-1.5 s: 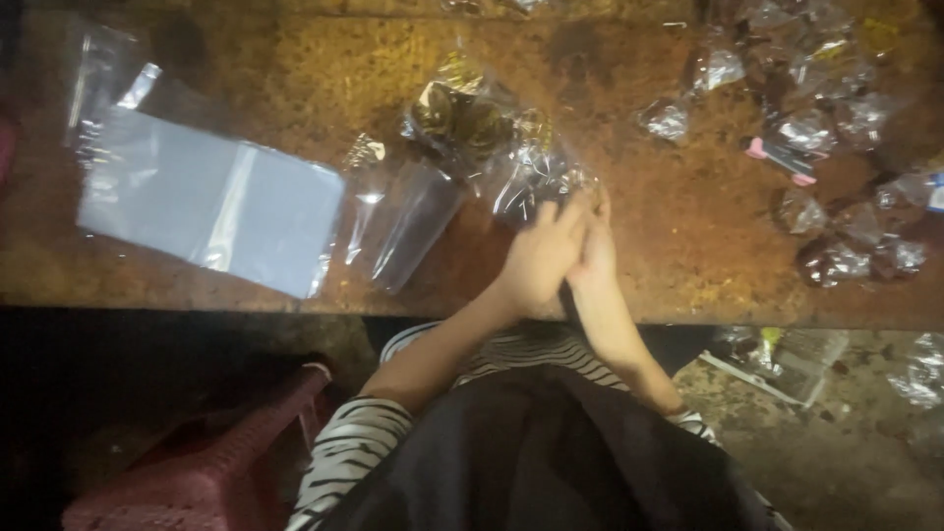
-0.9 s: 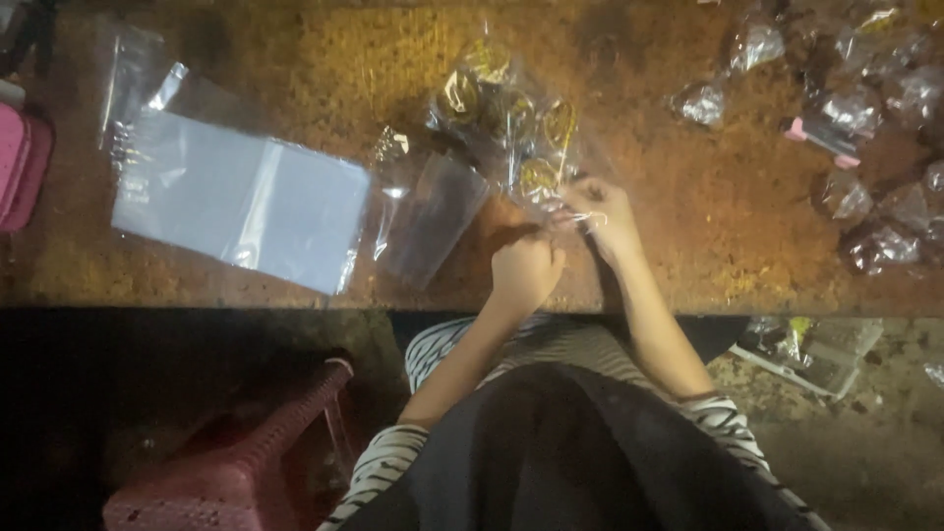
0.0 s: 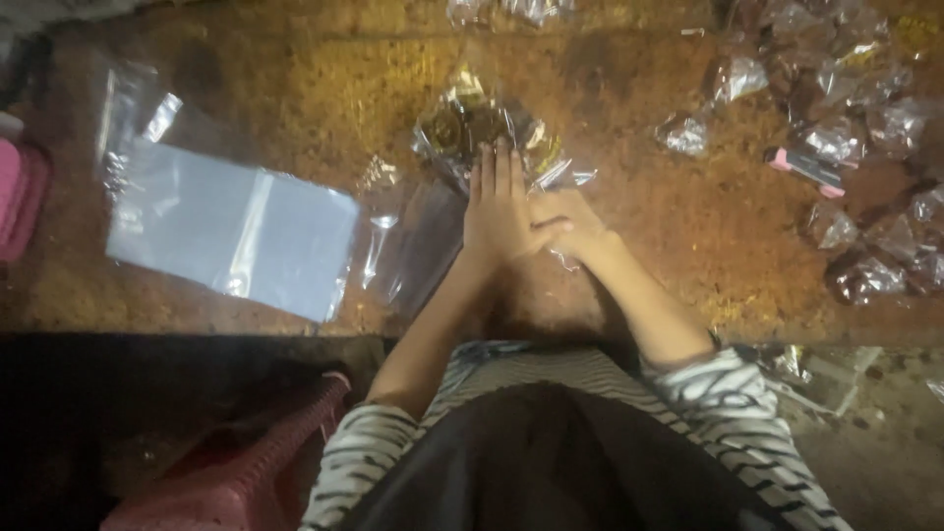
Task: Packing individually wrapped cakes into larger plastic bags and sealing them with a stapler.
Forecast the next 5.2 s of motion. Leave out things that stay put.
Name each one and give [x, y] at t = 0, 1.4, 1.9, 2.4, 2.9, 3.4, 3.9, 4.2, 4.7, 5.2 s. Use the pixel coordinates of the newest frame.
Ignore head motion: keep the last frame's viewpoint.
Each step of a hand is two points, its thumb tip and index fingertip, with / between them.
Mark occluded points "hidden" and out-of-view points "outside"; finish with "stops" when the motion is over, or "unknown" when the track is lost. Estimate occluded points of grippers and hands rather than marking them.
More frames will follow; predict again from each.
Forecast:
clear plastic bag filled with cakes: [494, 145] [553, 206] [622, 229] [604, 249] [583, 245] [593, 258] [601, 262] [608, 279] [602, 295] [596, 287]
left hand: [572, 235]/[513, 154] [527, 184]/[508, 119] [575, 236]/[569, 235] [638, 225]/[636, 220] [572, 221]/[532, 180] [619, 289]/[606, 235] [601, 257]/[607, 241] [610, 284]/[619, 249] [584, 286]/[572, 277] [590, 293]/[601, 263]
right hand: [533, 227]/[544, 221] [561, 188]/[538, 191] [681, 276]/[748, 213] [627, 248]/[635, 225] [607, 252]/[608, 250] [611, 239]/[608, 249] [629, 247]/[661, 237] [611, 284]/[618, 261] [619, 292]/[628, 273] [599, 276]/[608, 271]

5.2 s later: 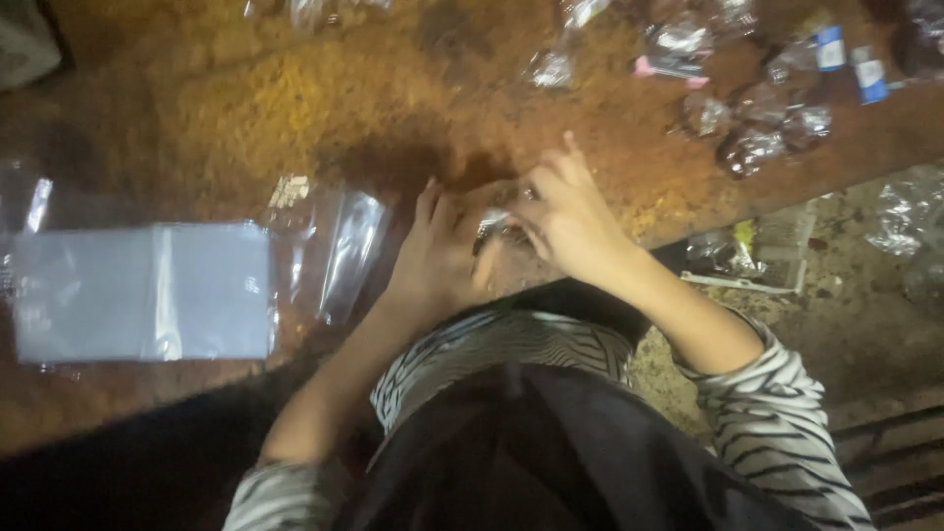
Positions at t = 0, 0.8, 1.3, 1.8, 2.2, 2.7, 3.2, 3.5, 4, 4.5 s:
clear plastic bag filled with cakes: [501, 229] [512, 202] [504, 210] [485, 224] [460, 168] [503, 254] hidden hidden hidden hidden
pink stapler: [673, 72] [679, 69] [556, 184] [534, 173] [587, 128] [655, 142] stops
empty clear plastic bag: [333, 251] [333, 251] [333, 251] [333, 251] [333, 251] [333, 251] [335, 240] [331, 236] stops
left hand: [495, 235]/[493, 203] [482, 218]/[487, 210] [494, 224]/[493, 209] [497, 252]/[459, 238] [477, 189]/[433, 174] [442, 288]/[407, 252] [354, 269]/[331, 252] [364, 269]/[347, 241] [374, 280]/[330, 256] [349, 276]/[310, 249]
right hand: [503, 218]/[511, 211] [694, 55]/[683, 39] [530, 167]/[532, 182] [537, 167]/[510, 171] [584, 135]/[595, 106] [556, 264]/[557, 253] unknown

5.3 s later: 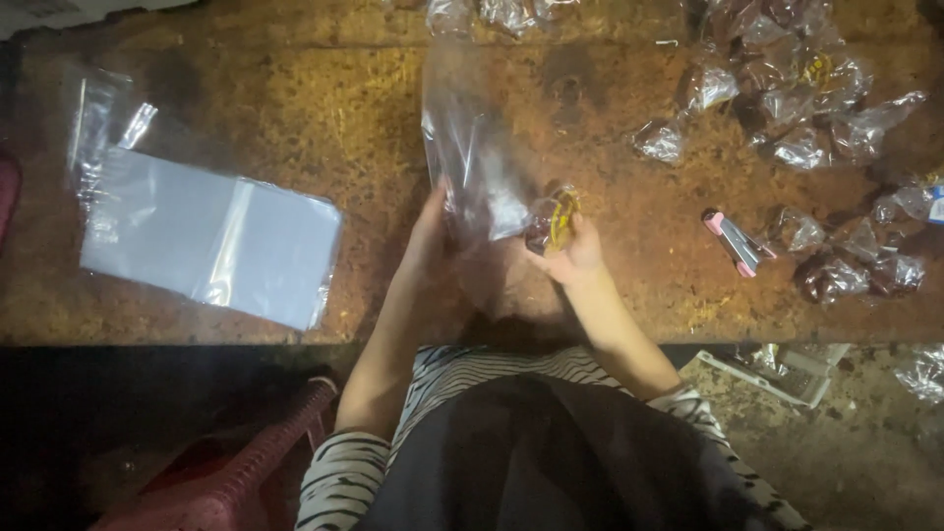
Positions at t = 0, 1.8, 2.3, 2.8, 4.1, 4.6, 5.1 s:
empty clear plastic bag: [472, 162] [292, 143] [300, 144] stops
wrapped cake with yellow label: [553, 221] hidden hidden hidden hidden [712, 177] [712, 177]
wrapped cake with yellow label: hidden hidden hidden hidden hidden [702, 54] [572, 261]
left hand: [441, 168]/[487, 197] [385, 162]/[396, 138] [384, 167]/[393, 142] [389, 159]/[392, 141] [393, 159]/[390, 147] [429, 172]/[393, 143] [564, 226]/[558, 184]

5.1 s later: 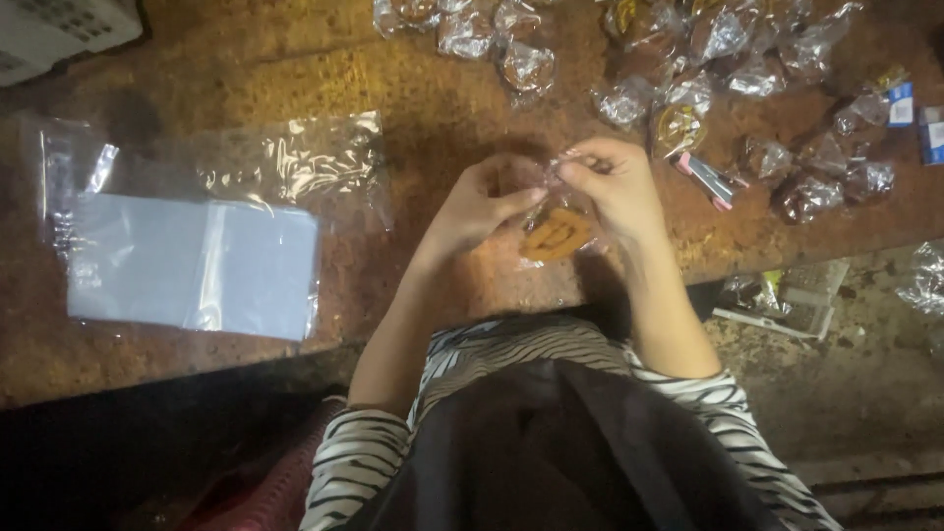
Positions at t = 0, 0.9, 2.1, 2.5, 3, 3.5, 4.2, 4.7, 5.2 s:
pink stapler: [705, 180] [705, 180] [705, 180] [705, 180] [705, 180] [705, 180] [656, 220] [621, 200] [719, 185]
wrapped cake with yellow label: [556, 229] [543, 234] [527, 250] [522, 236] [523, 234] [534, 244] [581, 221] [579, 232] [548, 227]
left hand: [541, 196]/[529, 156] [542, 199]/[536, 209] [540, 263]/[532, 236] [522, 250]/[517, 218] [529, 237]/[520, 234] [523, 239]/[521, 239] [574, 219]/[570, 218] [569, 241]/[572, 231] [519, 222]/[518, 221]
right hand: [554, 163]/[567, 153] [571, 195]/[605, 187] [526, 237]/[537, 236] [534, 230]/[546, 211] [531, 233]/[524, 229] [551, 229]/[555, 223] [691, 212]/[654, 202] [607, 188]/[594, 207] [612, 187]/[626, 159]

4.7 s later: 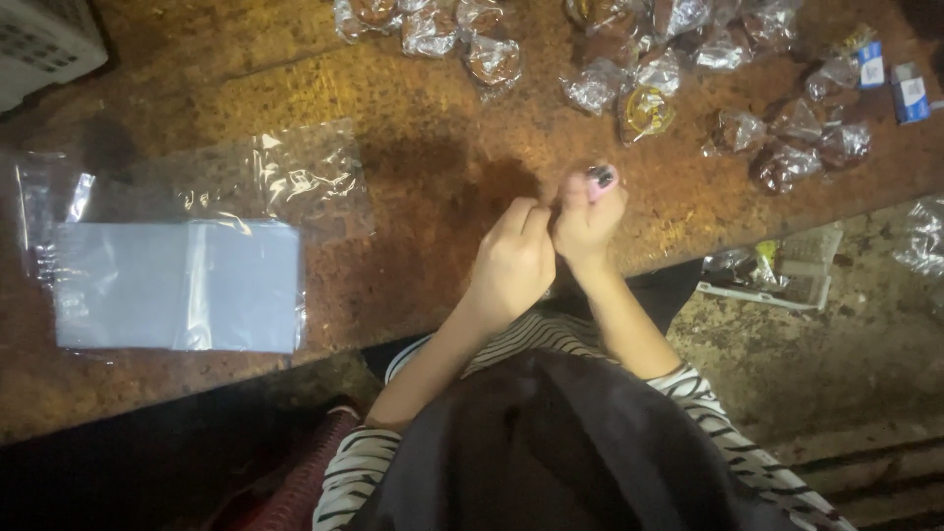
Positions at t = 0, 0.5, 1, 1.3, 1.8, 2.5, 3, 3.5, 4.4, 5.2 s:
pink stapler: [593, 183] [693, 160] [693, 160] [693, 160] [693, 160] [693, 160] [693, 160] [693, 160] [693, 160] [645, 166]
wrapped cake with yellow label: [552, 218] [525, 217] [619, 40] hidden hidden hidden hidden hidden hidden hidden
wrapped cake with yellow label: hidden hidden hidden hidden [518, 146] [506, 221] [508, 227] [505, 229] [514, 248] [499, 209]
left hand: [542, 228]/[545, 218] [497, 214]/[495, 213] [441, 200]/[443, 192] [411, 210]/[417, 202] [536, 170]/[507, 136] [478, 186]/[475, 185] [487, 192]/[477, 182] [514, 232]/[501, 218] [512, 236]/[505, 227] [483, 209]/[476, 168]
right hand: [574, 172]/[565, 192] [582, 171]/[595, 141] [662, 26]/[659, 7] outside [507, 133]/[523, 76] [523, 171]/[557, 148] [499, 207]/[505, 207] [493, 220]/[500, 213] [507, 227]/[515, 227] [649, 181]/[646, 152]

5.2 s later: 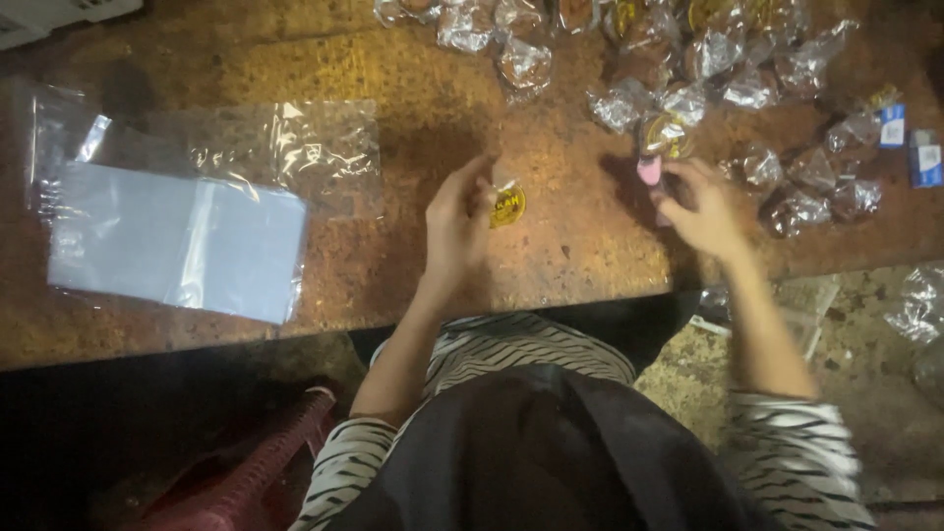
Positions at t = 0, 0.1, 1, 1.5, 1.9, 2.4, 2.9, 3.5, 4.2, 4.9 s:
pink stapler: [655, 184] [651, 180] [520, 214] [507, 221] [498, 214] [507, 164] [525, 167] [671, 162] [737, 191] [737, 191]
wrapped cake with yellow label: [504, 205] [506, 203] [499, 222] [499, 238] [503, 238] [492, 210] [496, 190] [575, 150] [596, 155] [528, 55]
left hand: [489, 201]/[488, 158] [495, 199]/[488, 157] [494, 211]/[473, 197] [487, 224]/[466, 221] [485, 230]/[478, 230] [469, 199]/[463, 200] [476, 186]/[477, 190] [485, 206]/[470, 180] [348, 191]/[343, 174] [386, 184]/[360, 202]
right hand: [657, 200]/[658, 170] [642, 181]/[646, 154] [498, 206]/[495, 196] [494, 228]/[486, 220] [500, 224]/[497, 220] [483, 175]/[489, 166] [538, 150]/[527, 153] [657, 156]/[672, 157] [584, 171]/[595, 128] [511, 49]/[529, 33]

